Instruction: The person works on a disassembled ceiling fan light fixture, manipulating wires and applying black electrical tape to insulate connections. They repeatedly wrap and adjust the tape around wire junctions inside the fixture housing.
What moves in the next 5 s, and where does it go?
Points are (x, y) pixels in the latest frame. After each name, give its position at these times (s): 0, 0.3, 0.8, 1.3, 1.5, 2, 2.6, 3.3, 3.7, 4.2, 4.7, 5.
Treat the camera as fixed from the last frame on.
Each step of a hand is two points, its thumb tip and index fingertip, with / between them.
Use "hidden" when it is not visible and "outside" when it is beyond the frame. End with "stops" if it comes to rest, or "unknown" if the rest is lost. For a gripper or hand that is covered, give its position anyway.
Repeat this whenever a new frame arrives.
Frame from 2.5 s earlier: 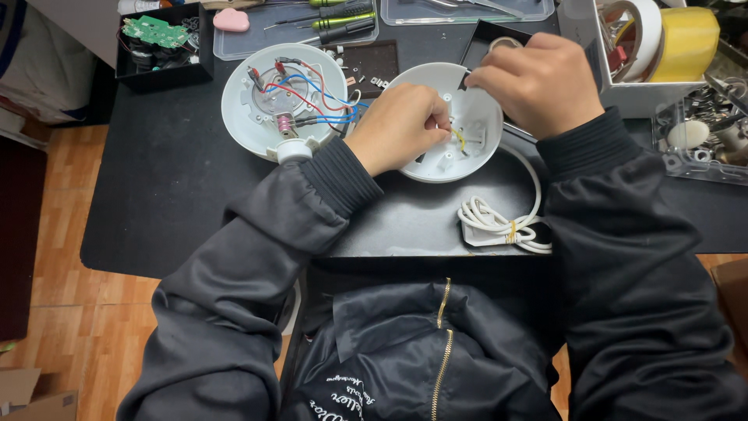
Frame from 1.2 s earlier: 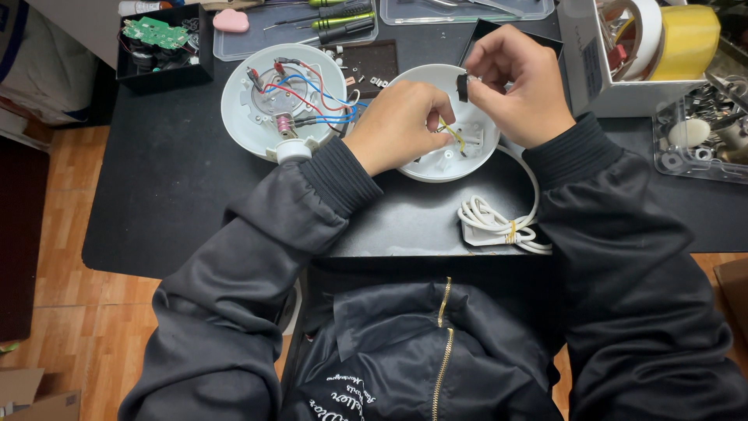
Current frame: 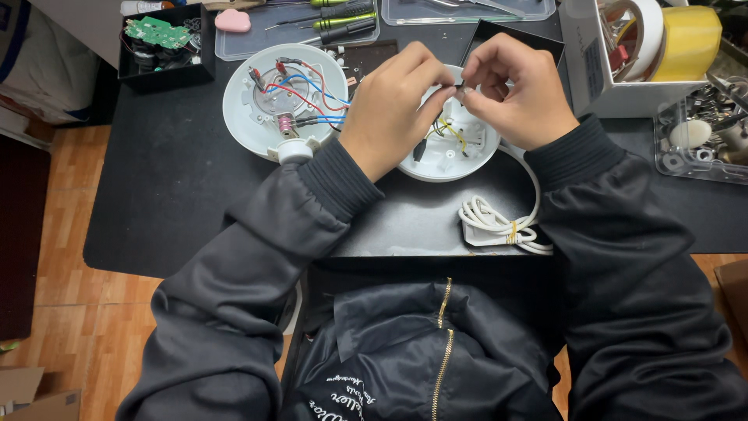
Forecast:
strip of black electrical tape: (458, 87) (451, 89) (449, 93) (439, 114) (439, 113) (441, 112) (436, 108) (438, 108) (440, 96) (439, 121) stops
left hand: (448, 89)/(444, 86) (435, 83)/(427, 87) (438, 92)/(427, 94) (428, 125)/(421, 125) (433, 122)/(425, 126) (453, 130)/(428, 109) (417, 106)/(409, 109) (413, 102)/(406, 109) (414, 104)/(408, 114) (416, 108)/(409, 116) stops
right hand: (457, 90)/(469, 78) (456, 96)/(458, 81) (461, 96)/(462, 99) (453, 108)/(453, 109) (452, 101)/(457, 107) (457, 98)/(462, 102) (449, 111)/(454, 111) (456, 101)/(458, 104) (453, 111)/(452, 87) (446, 120)/(449, 107) (451, 112)/(455, 116) (452, 115)/(448, 117)

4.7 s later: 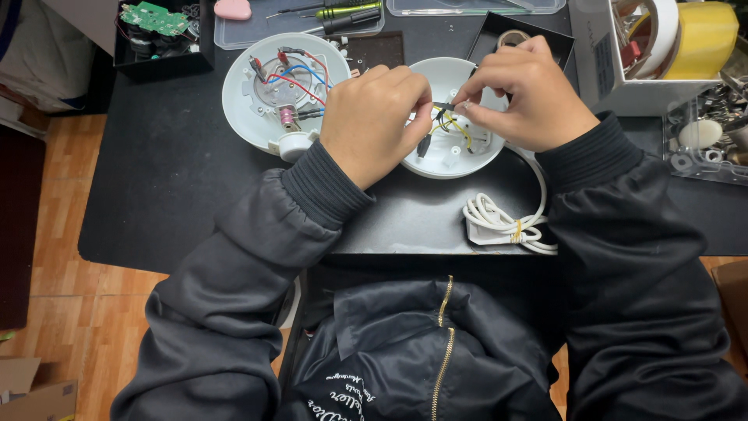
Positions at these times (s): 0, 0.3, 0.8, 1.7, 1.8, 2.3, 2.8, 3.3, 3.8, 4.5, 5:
right hand: (458, 107)/(462, 112) (458, 111)/(454, 112) (453, 113)/(451, 117) (456, 114)/(449, 122) (456, 115)/(450, 122) (456, 113)/(449, 118) (449, 107)/(452, 111) (461, 107)/(455, 115) (463, 103)/(448, 114) (454, 121)/(452, 123) (451, 122)/(454, 123)

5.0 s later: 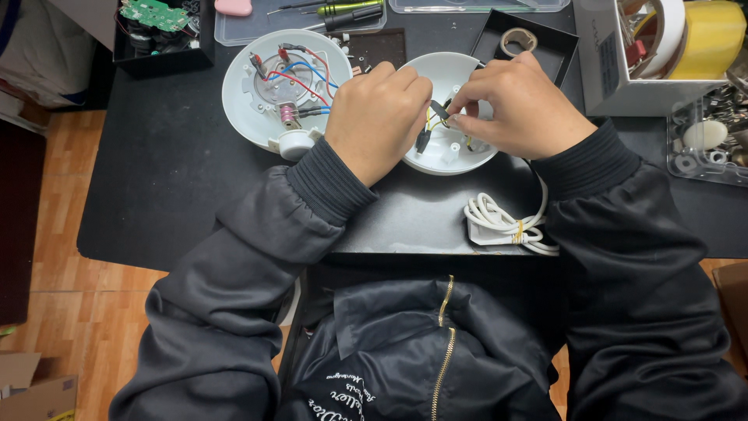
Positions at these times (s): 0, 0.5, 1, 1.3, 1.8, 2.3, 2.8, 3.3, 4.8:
strip of black electrical tape: (439, 110) (445, 112) (448, 109) (446, 110) (447, 106) (445, 113) (448, 133) hidden (453, 118)
thin yellow and black wires: (444, 123) (445, 120) (453, 122) (457, 125) (458, 126) (453, 122) (463, 128) stops
left hand: (421, 97)/(410, 108) (421, 108)/(414, 112) (436, 139)/(430, 144) (431, 137)/(428, 141) (435, 145)/(436, 134) (435, 98)/(434, 100) (426, 116)/(435, 121) (431, 115)/(433, 119) (441, 124)/(447, 121)
right hand: (453, 121)/(456, 122) (456, 117)/(459, 120) (461, 111)/(460, 120) (464, 110)/(458, 120) (462, 112)/(460, 121) (455, 115)/(458, 121) (460, 115)/(459, 118) (459, 111)/(462, 116) (469, 118)/(472, 122)

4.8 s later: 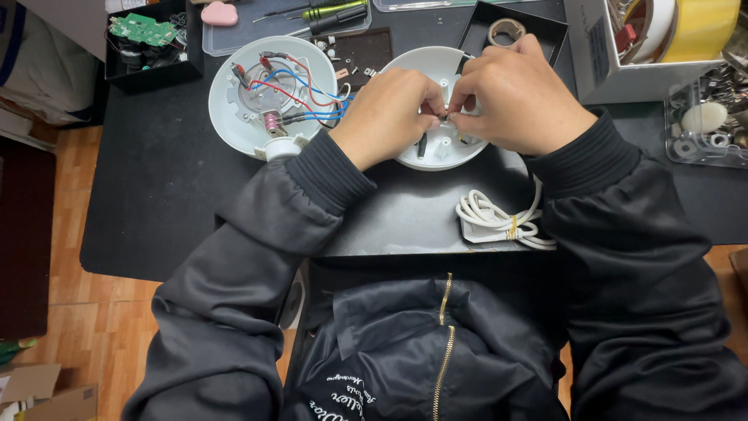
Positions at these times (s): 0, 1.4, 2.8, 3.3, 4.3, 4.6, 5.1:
strip of black electrical tape: (443, 116) (441, 109) (445, 107) (446, 98) stops
right hand: (459, 115)/(462, 118) (456, 104)/(461, 107) (448, 101)/(467, 115) (448, 106)/(455, 111) (456, 102)/(465, 107) stops

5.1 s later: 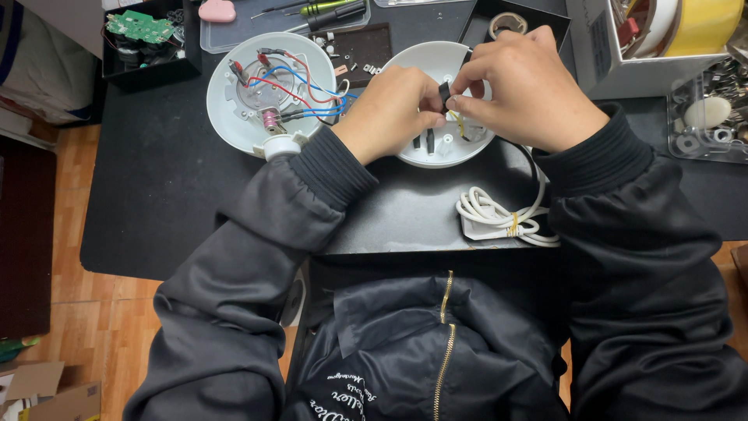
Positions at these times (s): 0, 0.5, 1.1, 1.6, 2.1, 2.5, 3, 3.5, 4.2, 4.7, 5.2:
strip of black electrical tape: (444, 95) (446, 93) (445, 101) (446, 116) (453, 113) stops
right hand: (455, 104)/(462, 106) (456, 97)/(466, 102) (452, 99)/(456, 104) (456, 120)/(454, 120) (469, 114)/(465, 119) (464, 108)/(468, 107) (455, 112)/(462, 113) (461, 109)/(463, 109) (465, 101)/(468, 103) (462, 106)/(467, 109) (456, 104)/(474, 112)

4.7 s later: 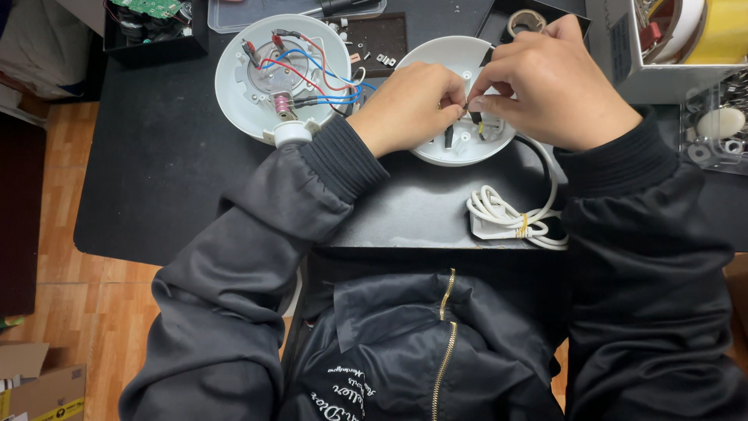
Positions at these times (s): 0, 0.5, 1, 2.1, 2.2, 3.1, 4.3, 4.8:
right hand: (477, 103)/(482, 106) (471, 100)/(488, 110) (477, 98)/(492, 111) (480, 111)/(481, 102) (485, 109)/(482, 106) (478, 85)/(484, 88) (473, 98)/(482, 105) (471, 117)/(470, 113)

